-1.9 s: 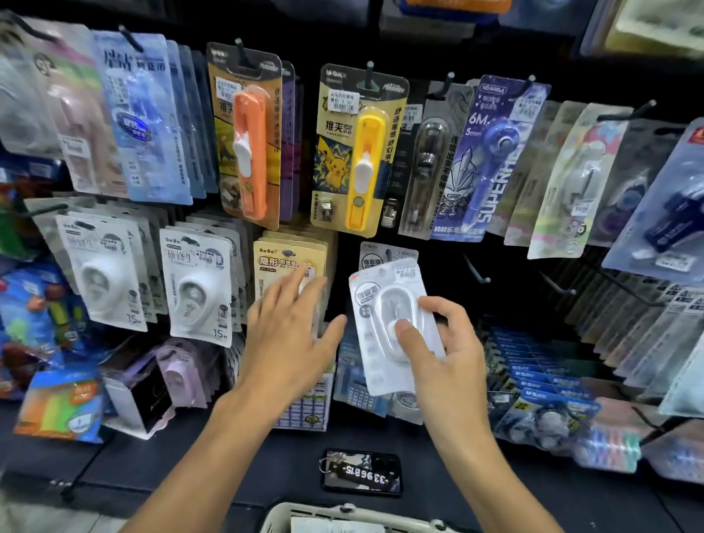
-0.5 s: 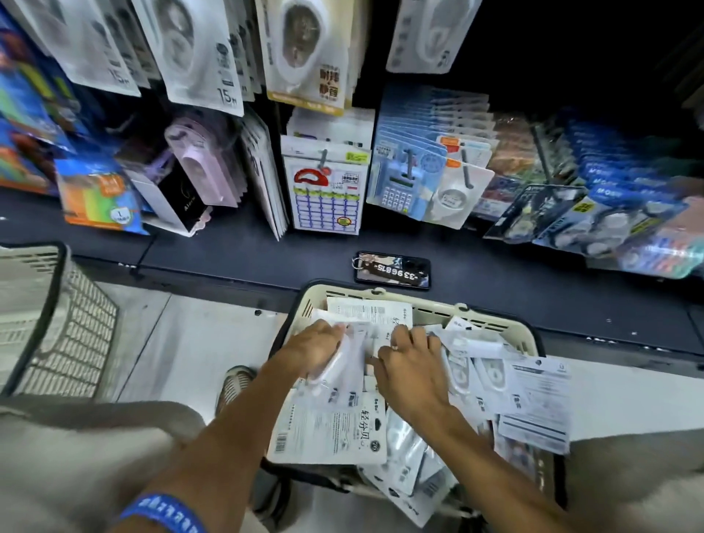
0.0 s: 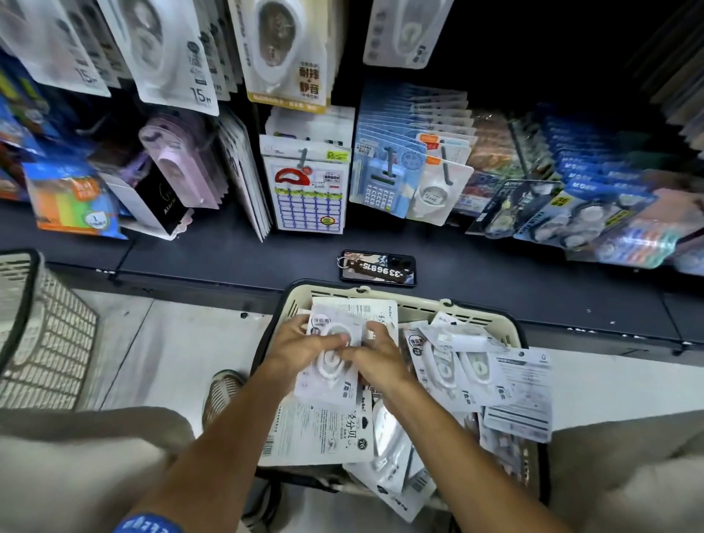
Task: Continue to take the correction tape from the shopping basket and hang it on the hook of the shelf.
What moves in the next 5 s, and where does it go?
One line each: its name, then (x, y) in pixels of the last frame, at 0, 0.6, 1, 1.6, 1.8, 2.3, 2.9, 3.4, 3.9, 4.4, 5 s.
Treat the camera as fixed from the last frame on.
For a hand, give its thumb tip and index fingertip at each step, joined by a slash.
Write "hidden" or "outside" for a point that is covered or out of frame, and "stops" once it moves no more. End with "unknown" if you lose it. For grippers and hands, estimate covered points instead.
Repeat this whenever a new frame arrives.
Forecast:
small white correction tape pack: (332, 357) (308, 308) (312, 308) (343, 188) (349, 126) (368, 84) (415, 49) (440, 24) outside hidden hidden
small white correction tape pack: hidden hidden hidden hidden hidden hidden (331, 88) (302, 118) (322, 106) (416, 90) (411, 13)
large white correction tape pack: hidden hidden (324, 381) (385, 233) (396, 188) (477, 106) (492, 24) stops
left hand: (352, 341)/(328, 326) (328, 312)/(316, 296) (334, 316)/(313, 292) (404, 218)/(377, 191) (395, 151)/(374, 142) (412, 56)/(374, 41) (467, 45)/(407, 9) outside outside (354, 22)/outside (344, 321)/(348, 301)
right hand: (335, 349)/(350, 332) (372, 431)/(325, 404) (359, 371)/(352, 376) (414, 168)/(436, 148) (420, 175)/(415, 153) (528, 97)/(517, 89) (492, 111)/(494, 111) (452, 22)/(454, 38) (390, 71)/(417, 33) (439, 19)/outside (394, 386)/(375, 360)

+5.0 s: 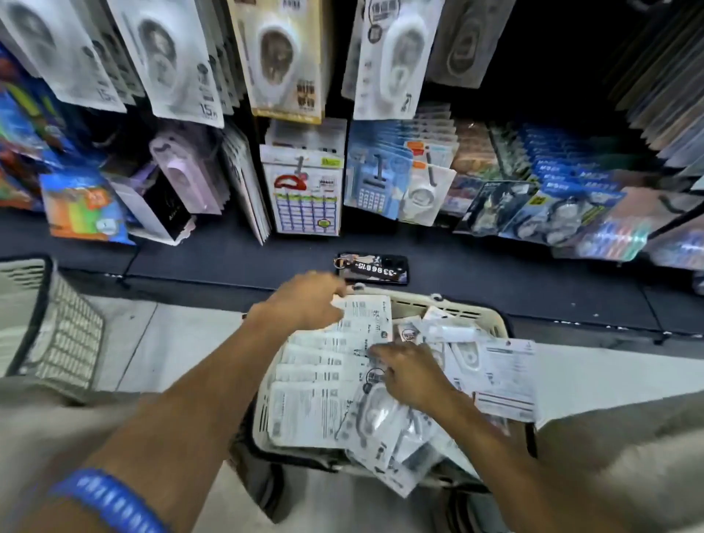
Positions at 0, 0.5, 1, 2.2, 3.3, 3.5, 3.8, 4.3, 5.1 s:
large white correction tape pack: hidden hidden (336, 268) (554, 64) outside outside outside hidden hidden
large white correction tape pack: hidden hidden hidden (452, 60) (385, 80) (381, 82) (421, 83) (544, 63) (476, 103)
left hand: (341, 312)/(344, 294) (312, 424)/(329, 366) (328, 306)/(315, 270) (422, 107)/(405, 98) (381, 84)/(374, 47) (379, 89)/(375, 47) (421, 91)/(414, 62) (389, 66)/(391, 37) (319, 372)/(330, 339)
right hand: (389, 373)/(371, 351) (379, 427)/(360, 358) (384, 306)/(392, 290) (550, 74)/(571, 60) (572, 71)/(575, 78) (554, 89)/(584, 80) (439, 137)/(453, 106) (548, 105)/(553, 87) (385, 354)/(390, 337)

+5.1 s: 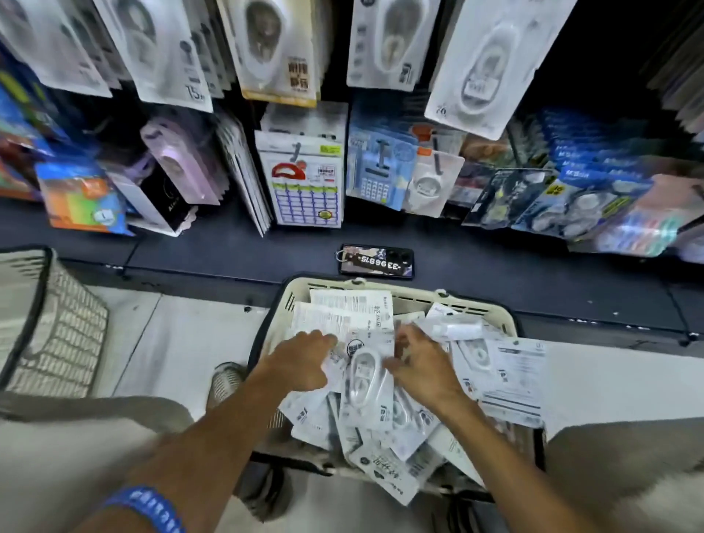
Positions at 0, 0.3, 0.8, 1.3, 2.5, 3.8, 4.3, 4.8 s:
large white correction tape pack: hidden hidden hidden (416, 367) (393, 206) outside hidden hidden
large white correction tape pack: hidden hidden hidden hidden hidden outside outside (528, 58)
large white correction tape pack: hidden hidden hidden hidden hidden (314, 78) (336, 85) (356, 77)
left hand: (316, 371)/(328, 337) (317, 336)/(322, 297) (328, 356)/(335, 328) (347, 412)/(353, 365) (385, 187)/(371, 173) outside (431, 13)/outside outside
right hand: (384, 354)/(390, 336) (351, 312)/(369, 294) (341, 363)/(340, 346) (423, 331)/(421, 328) (369, 277)/(380, 241) (567, 48)/(569, 52) (487, 51)/(507, 39) (574, 56)/(559, 66)

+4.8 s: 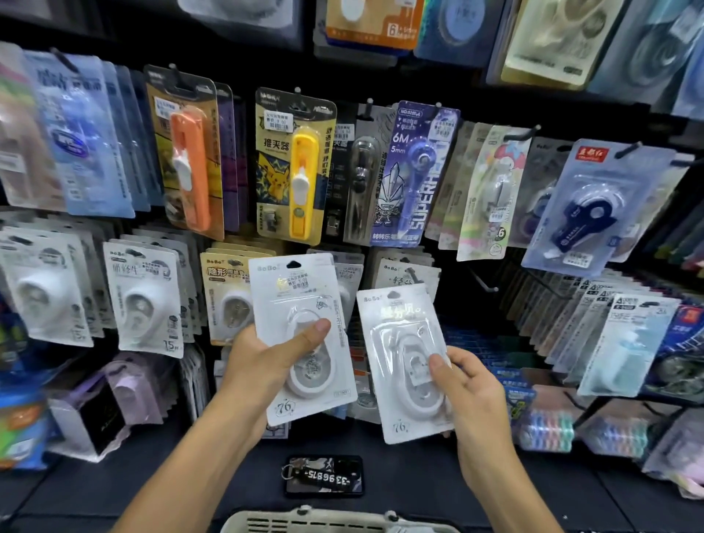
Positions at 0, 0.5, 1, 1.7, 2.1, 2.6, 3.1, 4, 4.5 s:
large white correction tape pack: (405, 363) (433, 344) (402, 293) hidden hidden hidden hidden hidden hidden
large white correction tape pack: (303, 335) (301, 338) (325, 339) (422, 337) (401, 318) stops
left hand: (329, 333)/(311, 300) (328, 334)/(313, 309) (359, 337)/(340, 314) (296, 348)/(283, 300) (299, 361)/(293, 311) outside outside outside outside
right hand: (433, 355)/(430, 350) (454, 338)/(456, 350) (347, 380)/(371, 337) (429, 353)/(439, 330) (412, 362)/(426, 317) outside outside outside outside

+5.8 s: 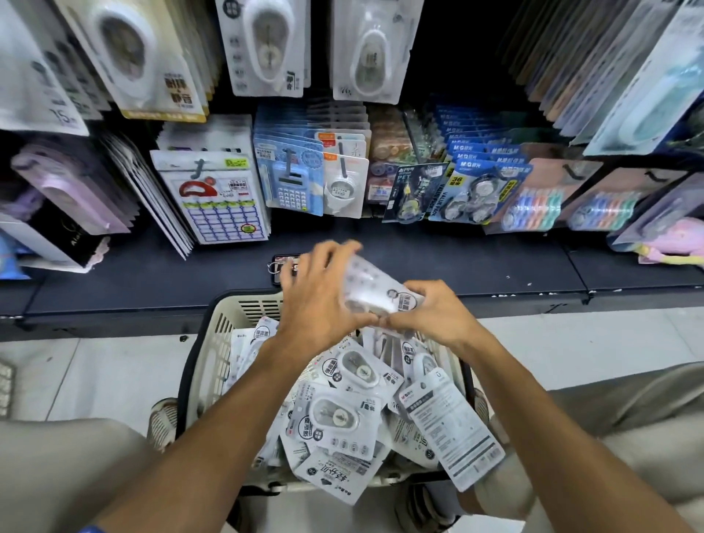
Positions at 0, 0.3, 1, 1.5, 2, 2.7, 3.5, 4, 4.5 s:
small white correction tape pack: hidden hidden hidden hidden hidden (378, 366) (385, 290) (370, 193) outside
large white correction tape pack: hidden hidden hidden hidden hidden hidden (348, 276) (344, 263) (283, 90)
small white correction tape pack: (377, 291) (353, 313) (326, 318) (323, 306) (305, 331) (308, 329) (317, 293) (300, 224) (207, 132)
bunch of small white correction tape packs: hidden (360, 273) (323, 277) hidden hidden hidden hidden hidden (287, 243)
left hand: (382, 314)/(344, 247) (373, 307)/(353, 292) (336, 297)/(329, 294) (339, 289)/(330, 287) (324, 319)/(305, 305) (329, 321)/(309, 303) (348, 268)/(350, 277) (346, 206)/(349, 210) (291, 133)/(287, 117)
right hand: (378, 318)/(386, 308) (359, 325)/(360, 324) (382, 312)/(383, 318) (366, 334)/(351, 293) (380, 404)/(407, 343) (385, 354)/(415, 358) (393, 280)/(384, 262) (369, 210)/(386, 191) (446, 80)/(451, 90)

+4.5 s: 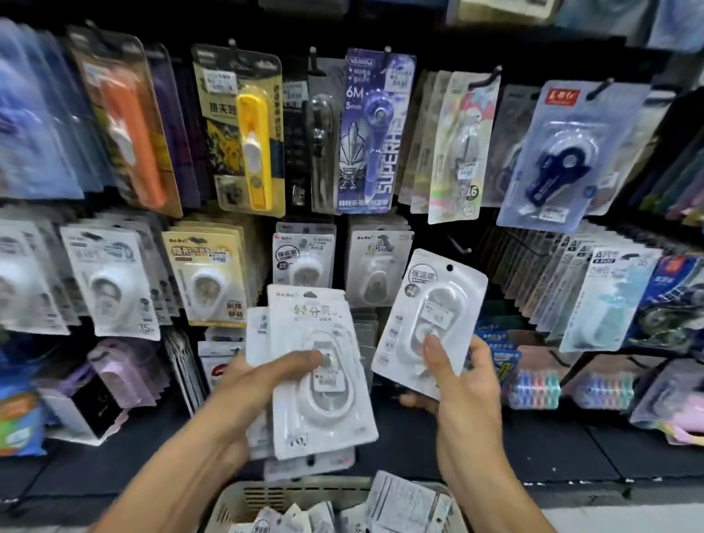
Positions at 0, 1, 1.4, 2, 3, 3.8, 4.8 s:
small white correction tape pack: (430, 323) (300, 299) (286, 296) (252, 252) (252, 252) (252, 252) hidden
large white correction tape pack: (319, 371) (209, 338) (179, 325) (318, 289) (353, 262) stops
small white correction tape pack: (259, 368) (155, 355) (122, 347) (236, 350) (261, 352) (340, 383) (300, 297)
bunch of small white correction tape packs: (308, 462) (225, 429) (206, 416) (251, 434) (273, 421) (266, 382) (191, 337)
left hand: (319, 376)/(316, 345) (220, 333)/(217, 304) (191, 319)/(192, 290) (257, 336)/(257, 312) (282, 328)/(276, 313) (279, 344)/(290, 336) (195, 302)/(191, 287)
right hand: (428, 340)/(434, 331) (337, 336)/(334, 329) (329, 331)/(321, 322) (346, 317)/(358, 305) (270, 398)/(288, 363) (351, 296)/(343, 302) (307, 296)/(320, 281)

